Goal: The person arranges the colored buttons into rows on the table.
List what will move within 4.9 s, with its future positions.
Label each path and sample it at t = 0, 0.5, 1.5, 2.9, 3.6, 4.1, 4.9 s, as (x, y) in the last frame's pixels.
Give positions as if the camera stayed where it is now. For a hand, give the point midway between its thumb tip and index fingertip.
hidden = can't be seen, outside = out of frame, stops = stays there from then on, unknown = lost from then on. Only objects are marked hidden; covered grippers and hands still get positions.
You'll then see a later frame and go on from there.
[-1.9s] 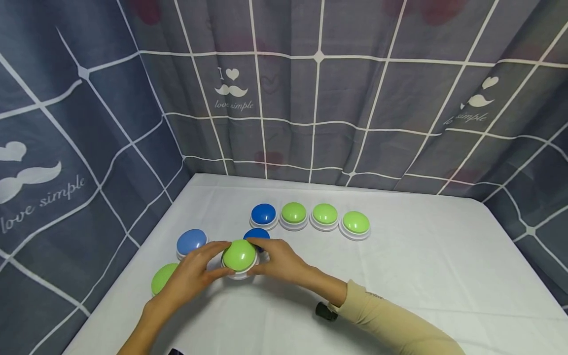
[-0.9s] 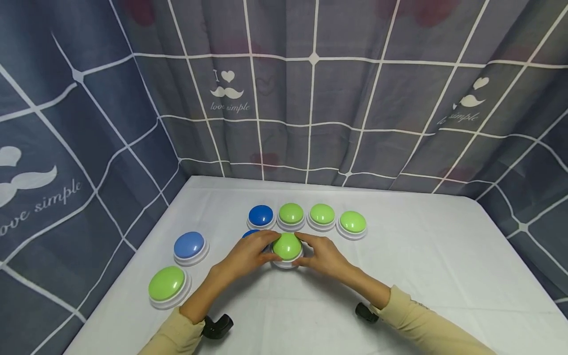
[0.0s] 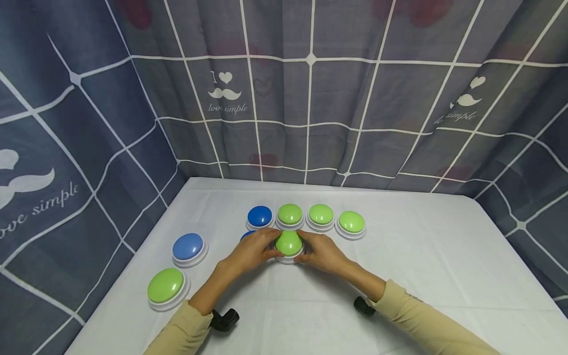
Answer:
green push button: (167, 288) (167, 288) (167, 288) (167, 289) (179, 276) (210, 259) (282, 242)
left hand: (281, 248) (263, 246) (150, 290) (153, 302) (162, 288) (196, 270) (274, 251)
right hand: (293, 248) (288, 245) (209, 273) (178, 298) (184, 279) (218, 261) (289, 247)

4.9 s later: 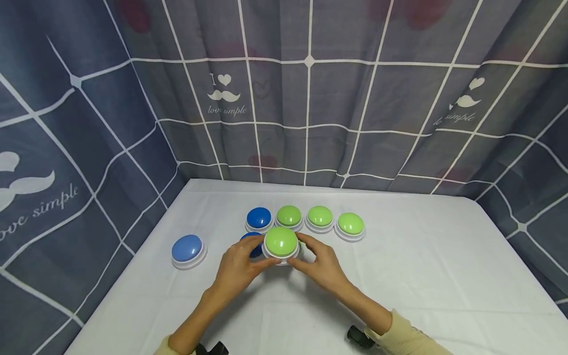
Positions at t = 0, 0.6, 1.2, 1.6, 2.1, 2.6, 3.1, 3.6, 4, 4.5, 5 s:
green push button: (280, 244) (317, 243) (324, 247) stops
left hand: (272, 252) (310, 252) (313, 258) (312, 255) (312, 254) (301, 246) (251, 230) (183, 238) (166, 252) (171, 259) (175, 260)
right hand: (288, 249) (326, 250) (331, 252) (330, 251) (329, 252) (323, 243) (274, 233) (218, 238) (192, 247) (191, 255) (192, 252)

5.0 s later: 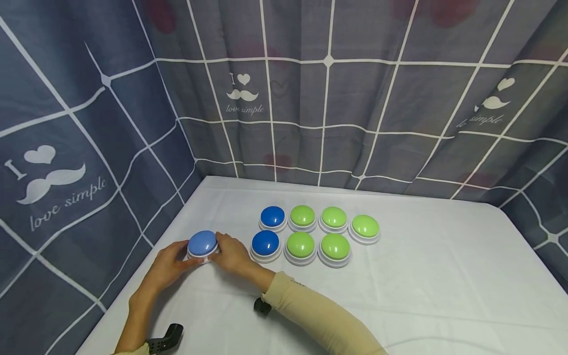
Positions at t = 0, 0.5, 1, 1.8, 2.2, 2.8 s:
light blue push button: (203, 246) (207, 239) (249, 230) (334, 239) (363, 246) (372, 256)
left hand: (191, 254) (195, 247) (240, 237) (327, 246) (355, 256) (363, 263)
right hand: (208, 247) (211, 241) (256, 232) (344, 244) (373, 252) (382, 261)

